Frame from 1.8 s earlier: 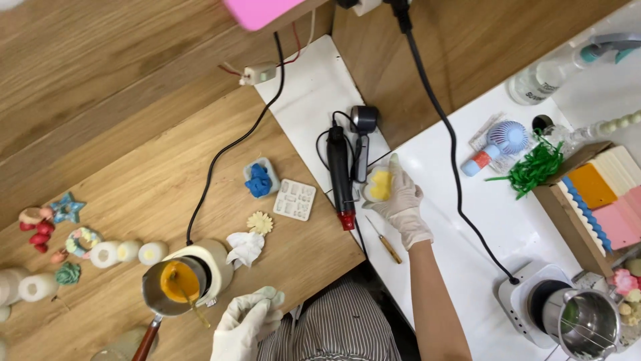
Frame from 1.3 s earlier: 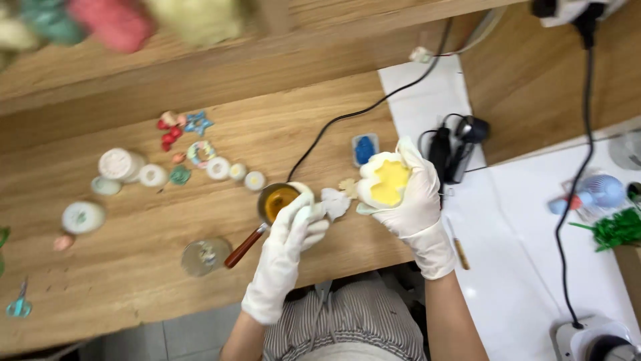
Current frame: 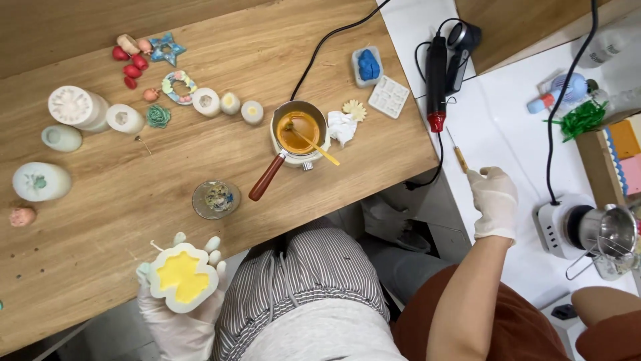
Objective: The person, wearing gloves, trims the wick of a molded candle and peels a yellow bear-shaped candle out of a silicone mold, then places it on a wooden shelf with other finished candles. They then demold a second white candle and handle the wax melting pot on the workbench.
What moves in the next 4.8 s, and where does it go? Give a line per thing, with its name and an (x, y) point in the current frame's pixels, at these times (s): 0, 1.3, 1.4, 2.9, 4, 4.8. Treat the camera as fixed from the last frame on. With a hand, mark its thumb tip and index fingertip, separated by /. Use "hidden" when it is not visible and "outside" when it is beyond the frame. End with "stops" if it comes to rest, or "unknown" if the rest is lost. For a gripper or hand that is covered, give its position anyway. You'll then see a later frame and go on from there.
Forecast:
white silicone mold with yellow bear candle: (183, 278) (216, 217) (208, 211) (215, 209) (214, 221) (221, 224)
small mint-green craft knife: hidden (323, 222) (292, 211) (245, 185) (257, 205) (249, 193)
left hand: (133, 274)/(180, 239) (156, 205)/(203, 181) (151, 193)/(196, 175) (171, 181)/(217, 178) (170, 200)/(212, 199) (185, 197)/(228, 202)
right hand: (469, 173)/(483, 173) (328, 222)/(324, 220) (290, 215)/(287, 212) (242, 188)/(236, 184) (260, 212)/(262, 209) (246, 197)/(252, 195)

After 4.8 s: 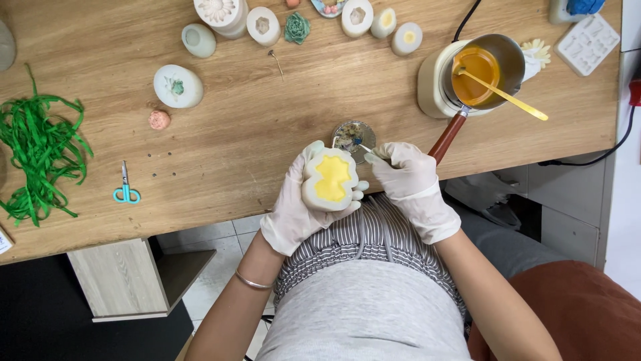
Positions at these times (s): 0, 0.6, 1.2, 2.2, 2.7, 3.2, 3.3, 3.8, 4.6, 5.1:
white silicone mold with yellow bear candle: (330, 178) (329, 179) (328, 180) (332, 187) (331, 196) (329, 192) (328, 192) (322, 180) (313, 181) (315, 186)
small mint-green craft knife: (374, 153) (370, 168) (369, 170) (375, 161) (367, 164) (368, 169) (367, 168) (370, 145) (365, 164) (368, 169)
left hand: (307, 145)/(350, 160) (303, 145)/(346, 157) (304, 145)/(348, 159) (314, 143)/(363, 166) (319, 149)/(361, 181) (319, 151)/(361, 175) (319, 148)/(361, 182) (302, 140)/(351, 157) (308, 141)/(365, 150) (307, 144)/(357, 145)
right hand: (370, 158)/(376, 157) (366, 170)/(371, 168) (361, 175)/(369, 174) (371, 161)/(375, 151) (370, 166)/(362, 160) (360, 173)/(355, 167) (359, 175)/(354, 167) (373, 151)/(369, 144) (356, 169)/(367, 167) (359, 178)/(365, 176)

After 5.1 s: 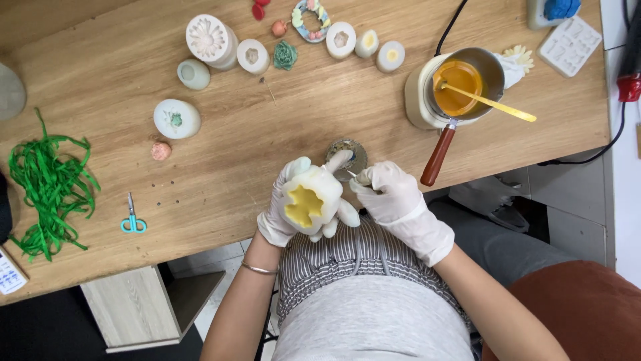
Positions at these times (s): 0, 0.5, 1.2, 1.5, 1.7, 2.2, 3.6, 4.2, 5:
white silicone mold with yellow bear candle: (311, 200) (314, 206) (320, 210) (335, 200) (340, 187) (341, 186) (342, 189) (339, 193) (327, 185)
small mint-green craft knife: (361, 179) (364, 187) (363, 192) (375, 197) (375, 203) (379, 203) (368, 191) (356, 185) (366, 190)
left hand: (299, 160)/(349, 158) (298, 175)/(348, 147) (293, 190)/(354, 139) (306, 208)/(364, 149) (350, 201)/(358, 154) (355, 214)/(346, 146) (364, 210)/(353, 157) (360, 210)/(346, 173) (352, 208)/(327, 159)
right hand: (352, 189)/(358, 187) (357, 191)/(368, 191) (356, 203)/(362, 195) (372, 207)/(374, 192) (375, 212)/(378, 198) (382, 212)/(382, 200) (363, 192)/(363, 185) (363, 181)/(360, 184) (370, 194)/(368, 184)

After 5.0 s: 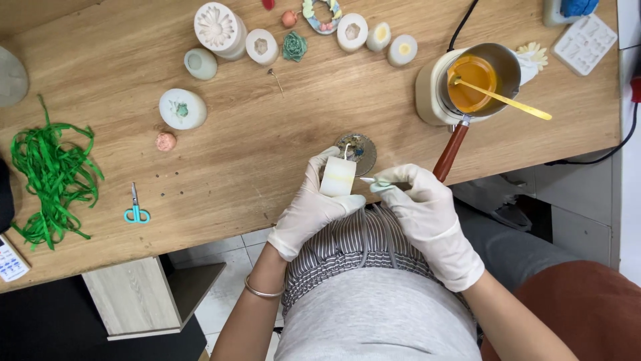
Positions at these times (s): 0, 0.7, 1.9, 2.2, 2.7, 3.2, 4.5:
white silicone mold with yellow bear candle: (338, 176) (355, 177) (359, 181) (357, 182) (357, 191) (341, 189) (351, 178)
small mint-green craft knife: (379, 183) (388, 177) (376, 179) (372, 182) (376, 146) (387, 174) (368, 177)
left hand: (363, 200)/(338, 150) (378, 195)/(351, 164) (384, 200)/(353, 166) (375, 205)/(348, 166) (368, 216)/(344, 182) (356, 207)/(345, 187) (377, 205)/(333, 177)
right hand: (383, 186)/(382, 176) (389, 180)/(385, 171) (379, 183)/(373, 173) (378, 183)/(365, 177) (373, 152)/(374, 149) (387, 183)/(385, 178) (364, 176)/(362, 178)

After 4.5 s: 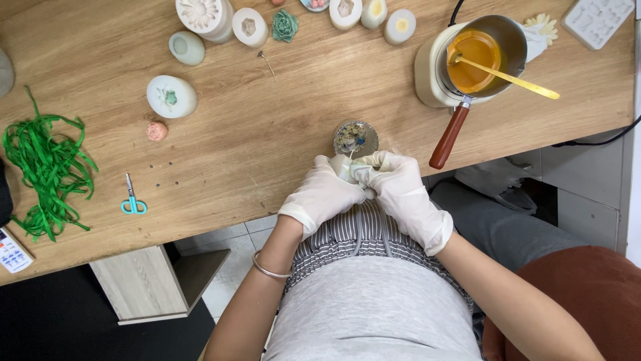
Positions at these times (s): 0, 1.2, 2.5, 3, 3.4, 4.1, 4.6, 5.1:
small mint-green craft knife: (363, 167) (357, 169) (351, 177) (354, 171) (368, 166) (387, 160) (357, 163) (359, 170)
left hand: (371, 197)/(327, 168) (360, 201)/(343, 179) (361, 189)/(333, 169) (360, 188)/(334, 168) stops
right hand: (358, 167)/(356, 169) (366, 175)/(355, 167) (353, 178)/(351, 174) (351, 170)/(353, 163) (355, 170)/(354, 162) (381, 166)/(389, 167) (367, 180)/(357, 164) (366, 175)/(357, 160)

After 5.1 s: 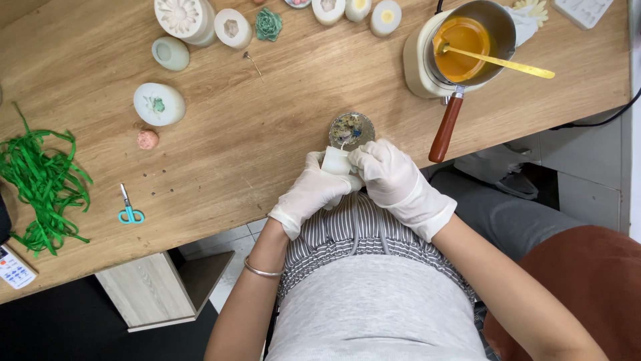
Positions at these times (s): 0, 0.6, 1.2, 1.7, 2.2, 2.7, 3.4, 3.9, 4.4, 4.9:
white silicone mold with yellow bear candle: (337, 162) (335, 165) (332, 165) (340, 171) (345, 167) (341, 167) (346, 168) (341, 166) (340, 167) (329, 177)
small mint-green craft knife: (354, 164) (367, 147) (343, 154) (363, 164) (380, 135) (368, 162) (362, 158) (372, 170) (365, 159) (385, 145)
left hand: (359, 184)/(329, 159) (355, 187)/(331, 152) (350, 192)/(330, 147) (358, 201)/(335, 139) (363, 200)/(325, 119) (363, 189)/(311, 113) (367, 189)/(321, 118) (363, 191)/(316, 118) (363, 192)/(316, 122) (343, 201)/(349, 133)
right hand: (361, 169)/(351, 154) (370, 153)/(365, 147) (349, 158)/(344, 149) (366, 165)/(357, 157) (381, 137)/(377, 129) (374, 163)/(365, 152) (368, 163)/(356, 154) (383, 168)/(370, 161) (376, 174)/(366, 155) (377, 148)/(389, 145)

